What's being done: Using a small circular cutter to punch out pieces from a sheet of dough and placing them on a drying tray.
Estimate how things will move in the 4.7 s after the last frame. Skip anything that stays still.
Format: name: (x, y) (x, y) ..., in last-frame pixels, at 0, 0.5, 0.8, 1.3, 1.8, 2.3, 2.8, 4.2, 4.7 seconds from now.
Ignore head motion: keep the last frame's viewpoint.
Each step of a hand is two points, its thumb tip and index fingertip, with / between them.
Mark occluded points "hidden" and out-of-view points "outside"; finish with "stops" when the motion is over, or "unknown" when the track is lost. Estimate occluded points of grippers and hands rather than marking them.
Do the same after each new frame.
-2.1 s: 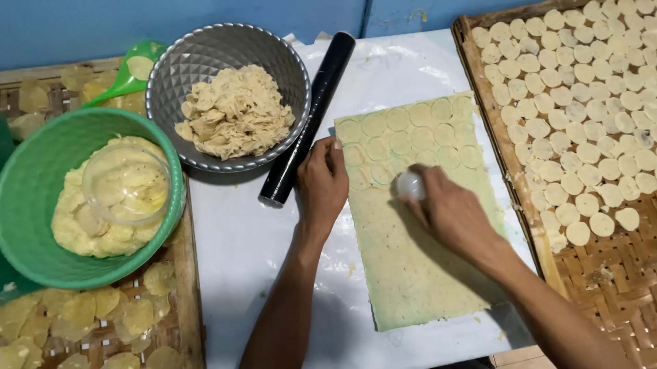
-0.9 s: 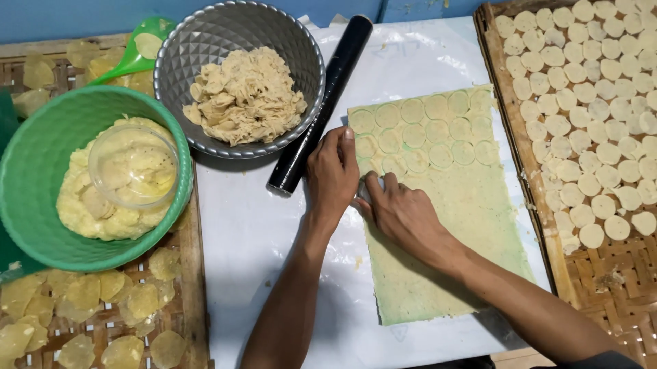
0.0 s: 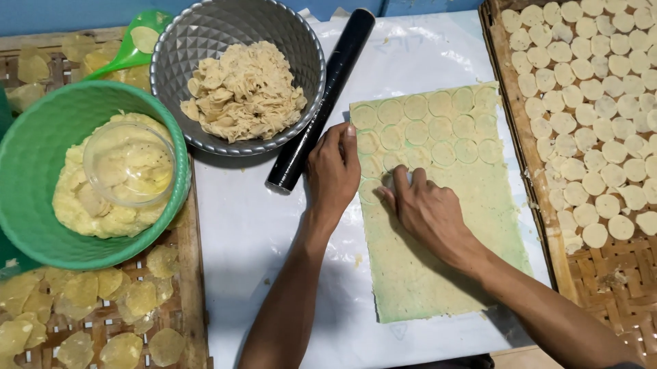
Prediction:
small translucent round cutter: (391, 184) (390, 184) (428, 179) (421, 182) (420, 181) (451, 181) (445, 177) (471, 173) (471, 174)
right hand: (383, 191)/(398, 173) (385, 193)/(397, 174) (424, 188)/(434, 168) (416, 189)/(430, 171) (413, 188)/(425, 173) (445, 190)/(459, 167) (435, 181)/(454, 172) (461, 176)/(480, 169) (462, 179)/(476, 165)

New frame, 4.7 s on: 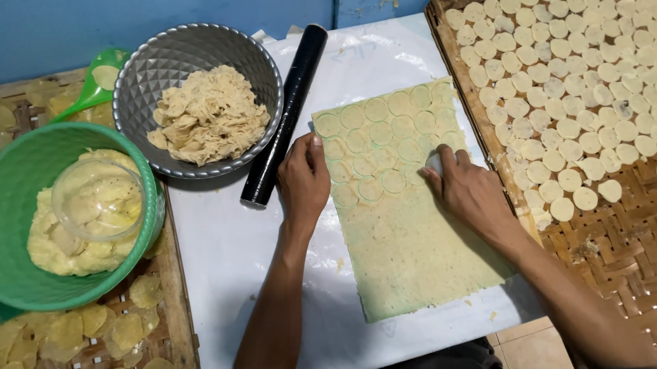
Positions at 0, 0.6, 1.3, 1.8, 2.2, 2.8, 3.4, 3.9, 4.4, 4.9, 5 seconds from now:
small translucent round cutter: (436, 163) (468, 162) (465, 162) (456, 121) (460, 85) (343, 195) (337, 194) (378, 183) (388, 178) (362, 184) (360, 183)
dough sheet on green board: (409, 200) (413, 197) (415, 198) (413, 195) (399, 166) (392, 174) (391, 174) (394, 175) (392, 172) (386, 169) (385, 169)
left hand: (317, 140)/(317, 137) (321, 140)/(322, 138) (323, 141)/(324, 139) (327, 140)/(325, 144) (326, 150)/(306, 119) (299, 138)/(314, 129) (300, 140)/(314, 132) (300, 138)/(316, 130) (325, 147)/(317, 125) (318, 140)/(312, 128) (317, 139)/(312, 128)
right hand: (427, 169)/(440, 154) (462, 172)/(475, 151) (456, 169)/(473, 160) (447, 113)/(453, 111) (466, 67)/(453, 84) (339, 206)/(349, 180) (332, 200)/(350, 184) (370, 190)/(378, 171) (377, 180)/(387, 167) (355, 192)/(369, 171) (350, 190)/(371, 173)

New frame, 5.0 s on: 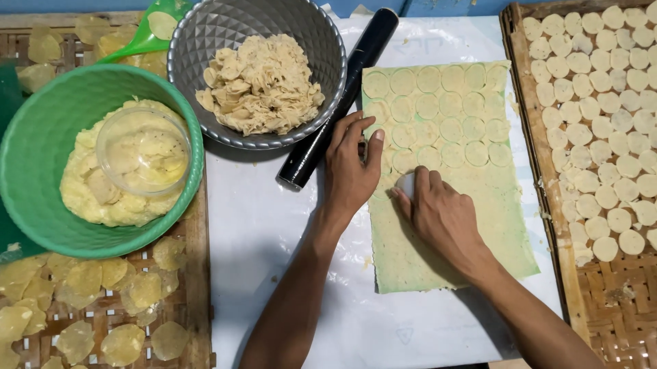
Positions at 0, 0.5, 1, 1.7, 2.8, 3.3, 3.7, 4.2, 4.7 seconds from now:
small translucent round cutter: (408, 186) (407, 190) (465, 189) (439, 190) (477, 192) (462, 186) (460, 184) (498, 187) (495, 182)
dough sheet on green board: (446, 176) (451, 179) (451, 187) (455, 186) stops
left hand: (379, 132)/(373, 119) (382, 135)/(377, 125) (378, 138)/(371, 118) (374, 135)/(376, 153) (371, 136)/(374, 149) (376, 139)/(374, 151) (379, 138)/(375, 149) (382, 141)/(377, 143) (384, 144)/(379, 144)
right hand: (398, 191)/(420, 176) (401, 197)/(418, 177) (459, 196)/(472, 178) (436, 197)/(446, 176) (473, 199)/(484, 178) (456, 193)/(471, 178) (458, 189)/(467, 174) (492, 197)/(506, 173) (489, 188)/(501, 179)

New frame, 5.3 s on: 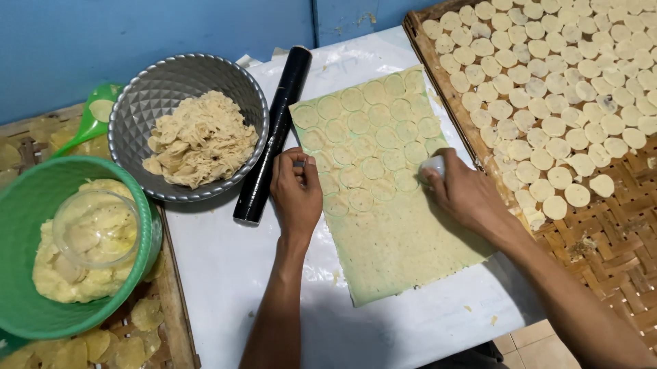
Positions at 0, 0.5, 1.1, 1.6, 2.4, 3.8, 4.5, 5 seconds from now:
small translucent round cutter: (433, 168) (453, 169) (448, 165) (471, 287) (340, 218) (371, 211) (362, 208) (361, 207)
dough sheet on green board: (386, 183) (390, 186) (392, 184) (389, 180) (374, 168) (383, 172) stops
left hand: (312, 160)/(309, 163) (313, 162)/(311, 164) (313, 162)/(311, 163) (304, 157)/(303, 156) (298, 152)/(294, 144) (307, 157)/(301, 148) stops
right hand: (429, 175)/(437, 162) (450, 178)/(459, 156) (442, 172)/(457, 164) (469, 297)/(469, 277) (337, 230)/(343, 201) (369, 221)/(375, 195) (360, 219)/(364, 196) (355, 215)/(367, 193)

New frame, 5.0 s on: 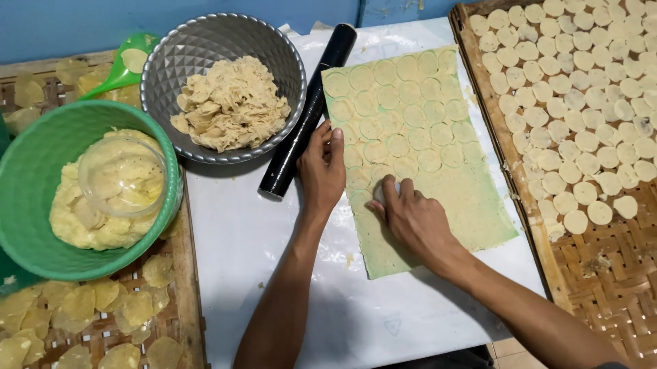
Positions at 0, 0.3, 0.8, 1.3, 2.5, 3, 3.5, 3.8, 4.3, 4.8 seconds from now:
small translucent round cutter: (382, 193) (412, 193) (411, 190) (407, 188) (432, 183) (430, 180) (433, 182) (446, 195) stops
right hand: (375, 200)/(390, 180) (408, 202)/(418, 178) (405, 197)/(415, 174) (403, 196)/(413, 180) (429, 189)/(436, 169) (426, 184)/(439, 172) (431, 187)/(439, 176) (445, 200)/(453, 188) stops

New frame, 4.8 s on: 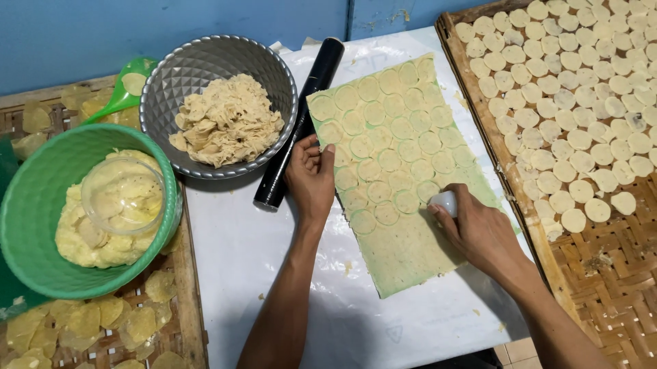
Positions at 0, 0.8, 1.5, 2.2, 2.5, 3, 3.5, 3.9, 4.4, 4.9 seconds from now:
small translucent round cutter: (443, 204) (439, 188) (431, 184) (435, 184) (435, 185) (438, 189) (461, 173) (461, 191) (444, 185) (438, 183)
dough sheet on green board: (402, 174) (391, 175) (387, 174) (391, 177) (395, 176) (395, 176) (388, 173) (376, 172) stops
left hand: (330, 151)/(318, 137) (311, 147)/(303, 137) (305, 151)/(304, 139) (315, 145)/(315, 143) (237, 140)/(230, 133) (239, 141)/(232, 145) (317, 167)/(317, 173) (302, 156)/(305, 156) stops
right hand: (438, 207)/(449, 196) (435, 194)/(443, 173) (424, 190)/(442, 184) (426, 192)/(445, 180) (425, 194)/(446, 183) (429, 193)/(448, 184) (454, 175)/(470, 164) (457, 200)/(466, 177) (438, 193)/(446, 171) (432, 188)/(448, 184)

